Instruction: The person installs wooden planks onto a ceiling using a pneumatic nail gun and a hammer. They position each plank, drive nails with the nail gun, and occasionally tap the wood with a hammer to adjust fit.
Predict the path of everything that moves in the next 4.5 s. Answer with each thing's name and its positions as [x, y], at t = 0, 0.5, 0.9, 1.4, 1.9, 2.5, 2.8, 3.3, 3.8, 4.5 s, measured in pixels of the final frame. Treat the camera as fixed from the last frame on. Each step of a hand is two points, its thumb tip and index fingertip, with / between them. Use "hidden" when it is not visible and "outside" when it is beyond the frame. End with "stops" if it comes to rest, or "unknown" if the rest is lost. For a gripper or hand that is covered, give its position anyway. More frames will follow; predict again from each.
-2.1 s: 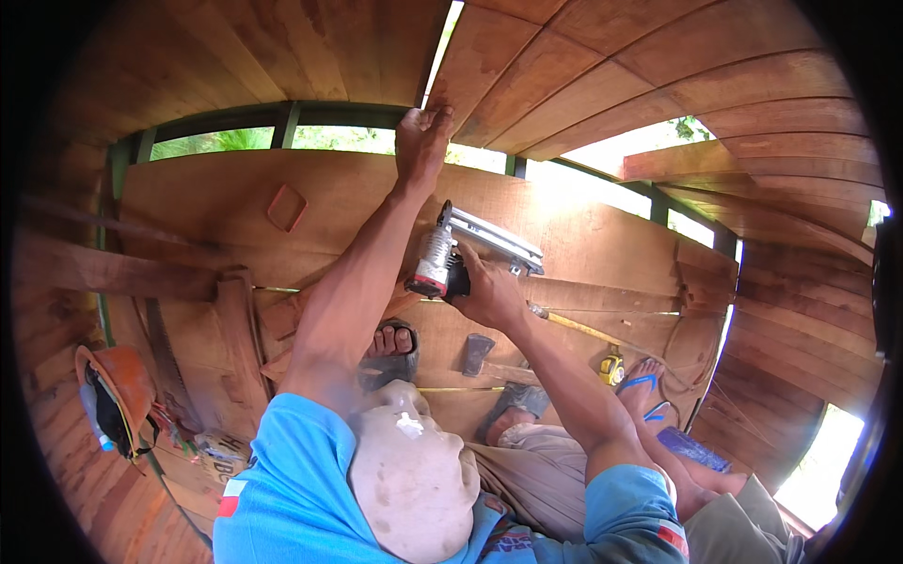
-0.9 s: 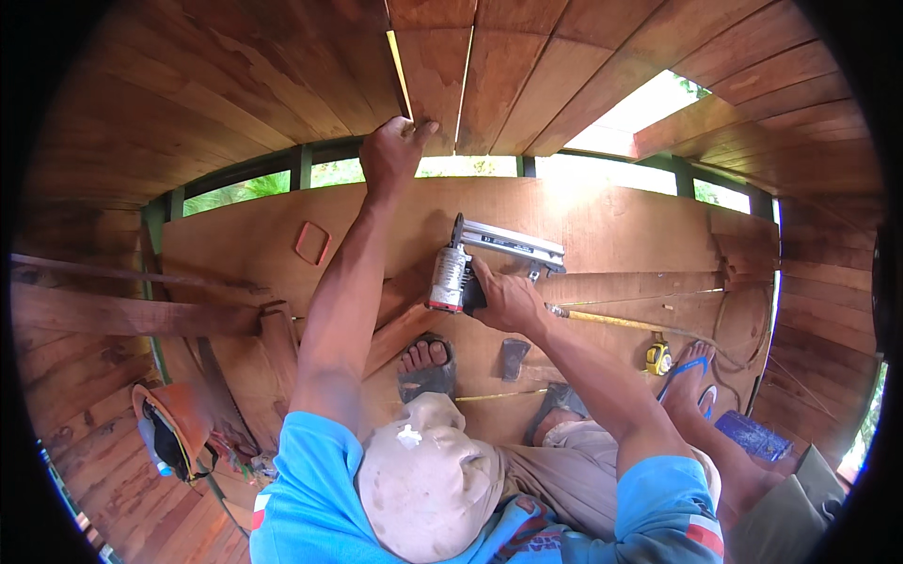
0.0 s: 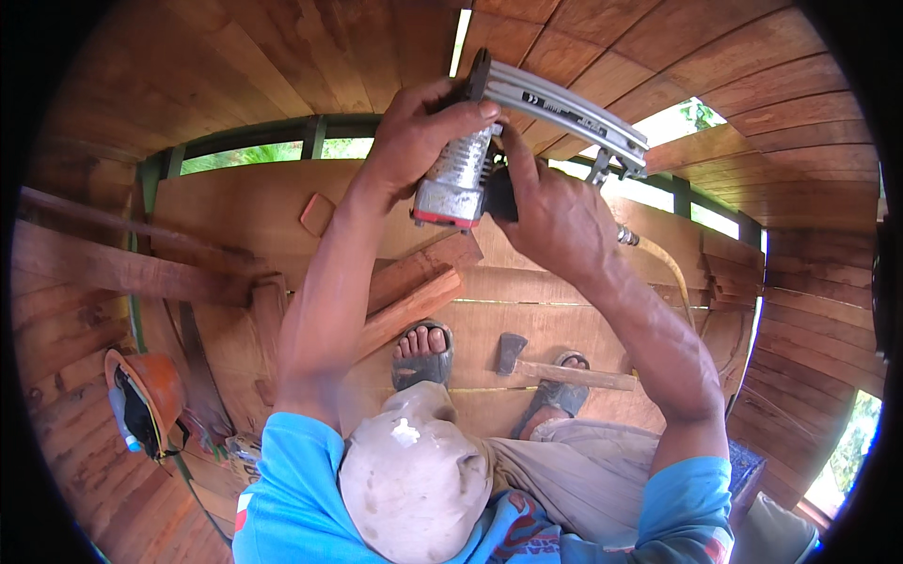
silver pneumatic nail gun: [501, 141] [508, 116] [507, 110] [506, 109] [508, 111] [498, 162] [490, 210] [487, 220] stops
left hand: [494, 109]/[497, 105] [496, 85]/[502, 78] [497, 80]/[505, 73] [499, 79]/[507, 71] [500, 81]/[508, 74] [486, 133]/[495, 131] [474, 189]/[471, 195] [456, 138]/[436, 135] stops
right hand: [504, 204]/[512, 130] [508, 174]/[523, 124] [510, 171]/[521, 116] [510, 173]/[521, 114] [514, 169]/[530, 134] [494, 222]/[504, 147] [486, 255]/[492, 201] [482, 253]/[487, 215] [479, 265]/[487, 218] [474, 268]/[487, 222]

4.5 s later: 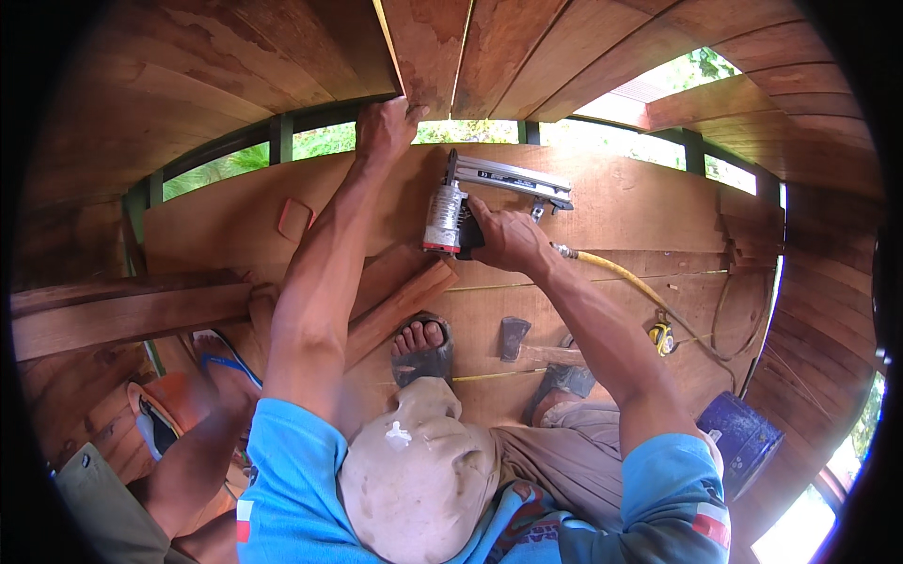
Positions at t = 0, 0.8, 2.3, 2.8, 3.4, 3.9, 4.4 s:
silver pneumatic nail gun: [476, 202] [478, 201] [462, 162] stops
right hand: [466, 253]/[476, 200] [471, 248]/[476, 201] [463, 195]/[471, 170] [465, 183]/[472, 170] stops

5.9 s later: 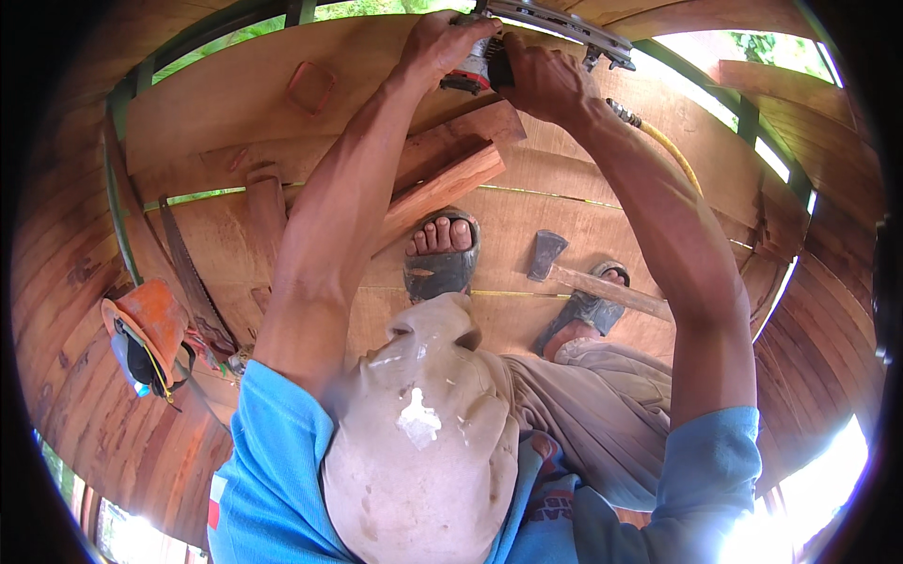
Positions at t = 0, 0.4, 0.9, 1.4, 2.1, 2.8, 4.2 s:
silver pneumatic nail gun: [508, 39] [505, 38] [505, 39] [514, 74] [556, 125] [557, 124] [542, 75]
left hand: [497, 26]/[483, 34] [497, 27]/[481, 33] [498, 27]/[483, 33] [495, 36]/[479, 43] outside outside [529, 57]/[515, 46]
right hand: [503, 75]/[513, 52] [503, 75]/[512, 50] [506, 76]/[516, 61] [511, 116]/[524, 62] [542, 175]/[557, 113] [540, 163]/[556, 123] [531, 132]/[537, 67]

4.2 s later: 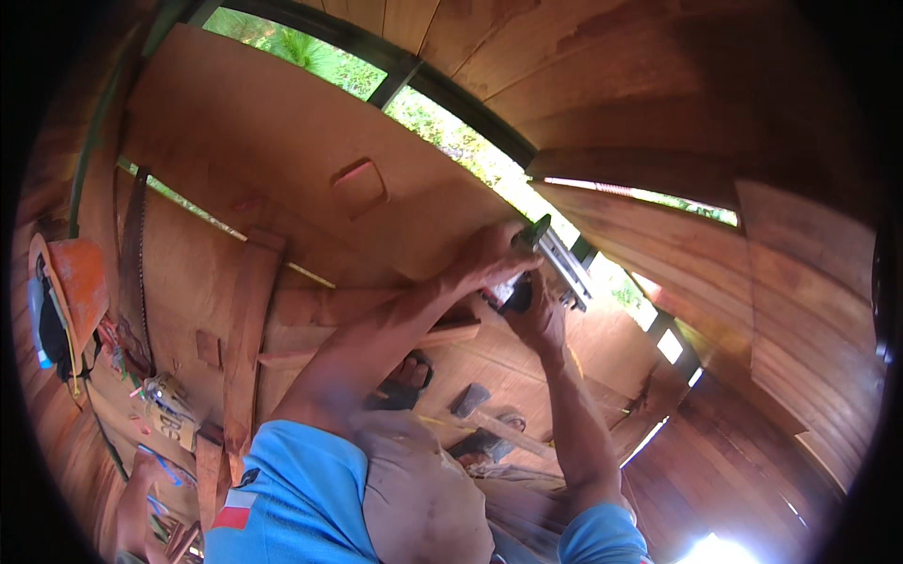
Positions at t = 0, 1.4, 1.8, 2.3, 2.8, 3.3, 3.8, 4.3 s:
silver pneumatic nail gun: [536, 271] [536, 248] [539, 244] [539, 241] [538, 239] [537, 243] [525, 280] [524, 269]
left hand: [539, 261]/[529, 236] [543, 239]/[530, 230] [546, 234]/[531, 228] [543, 232]/[531, 223] [546, 231]/[535, 223] [551, 234]/[532, 230] [550, 198]/[560, 169] [533, 214]/[531, 192]
right hand: [501, 305]/[534, 258] [508, 286]/[538, 248] [510, 278]/[538, 246] [511, 278]/[539, 243] [513, 272]/[536, 255] [512, 281]/[540, 247] [496, 322]/[534, 280] [498, 310]/[534, 272]

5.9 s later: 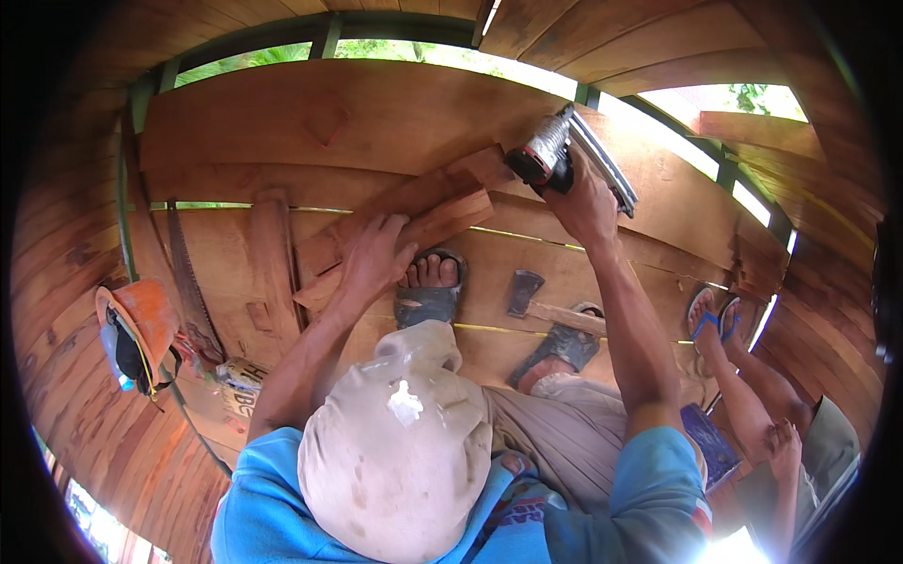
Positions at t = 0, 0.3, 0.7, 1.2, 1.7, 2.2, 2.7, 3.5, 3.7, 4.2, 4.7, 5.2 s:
short reddish wooden plank: [416, 237] [405, 221] [457, 199] [675, 224] [737, 253] [666, 238] [629, 157] [548, 185] [516, 207] [532, 223] [538, 60] outside
small black marker: hidden hidden hidden [682, 163] [666, 166] [651, 169] [638, 172] [619, 174] [613, 174] [599, 174] [593, 175] [597, 184]
left hand: [413, 242]/[402, 222] [396, 229]/[391, 219] [437, 190]/[437, 176] [588, 202]/[577, 171] [669, 195]/[657, 175] [684, 168]/[663, 157] [553, 150]/[556, 114] [521, 221]/[493, 143] [528, 226]/[493, 154] [544, 165]/[514, 166] [495, 17]/[457, 6] outside
right hand: [541, 187]/[571, 147] [545, 199]/[572, 155] [571, 200]/[581, 166] [689, 161]/[658, 158] [663, 154]/[638, 155] [656, 159]/[639, 157] [645, 174]/[628, 164] [629, 184]/[614, 169] [622, 180]/[607, 172] [610, 182]/[595, 171] [600, 179]/[586, 168] [598, 182]/[586, 177]

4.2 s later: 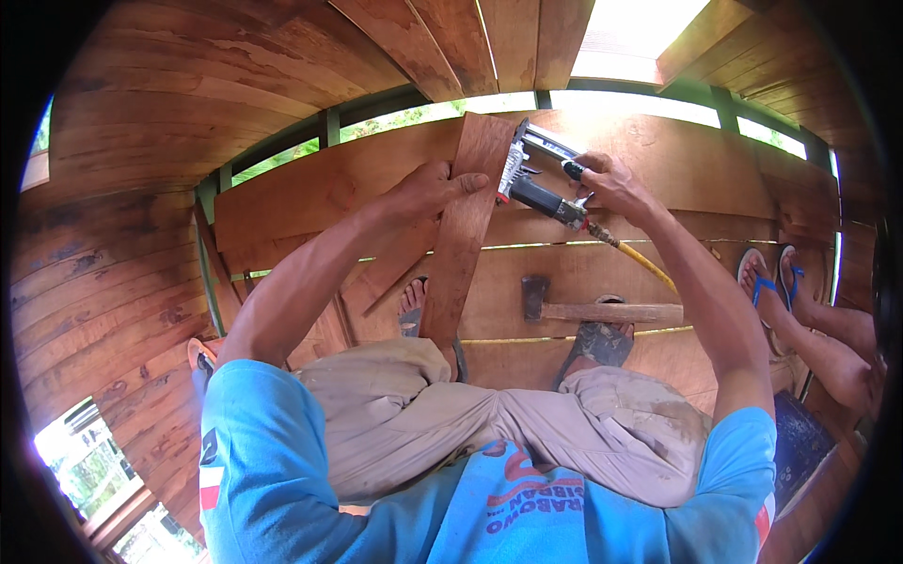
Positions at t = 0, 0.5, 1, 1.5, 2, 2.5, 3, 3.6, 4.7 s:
short reddish wooden plank: [464, 226] [376, 115] [351, 51] [363, 44] [371, 44] [375, 43] [369, 48] [328, 89] [367, 230]
small black marker: [573, 169] [569, 173] [574, 180] [577, 187] [574, 186] [571, 188] [566, 189] [559, 190] [552, 190]
left hand: [486, 178]/[480, 190] [366, 95]/[362, 93] [342, 53]/[344, 48] [362, 38]/[361, 32] [367, 38]/[363, 36] [369, 38]/[367, 33] [362, 37]/[363, 35] [322, 92]/[317, 68] [386, 175]/[383, 172]
right hand: [582, 173]/[572, 169] [573, 173]/[564, 170] [570, 177]/[566, 177] [573, 184]/[569, 186] [572, 187]/[566, 187] [574, 190]/[565, 189] [574, 192]/[563, 188] [572, 193]/[559, 186] [564, 194]/[554, 189]

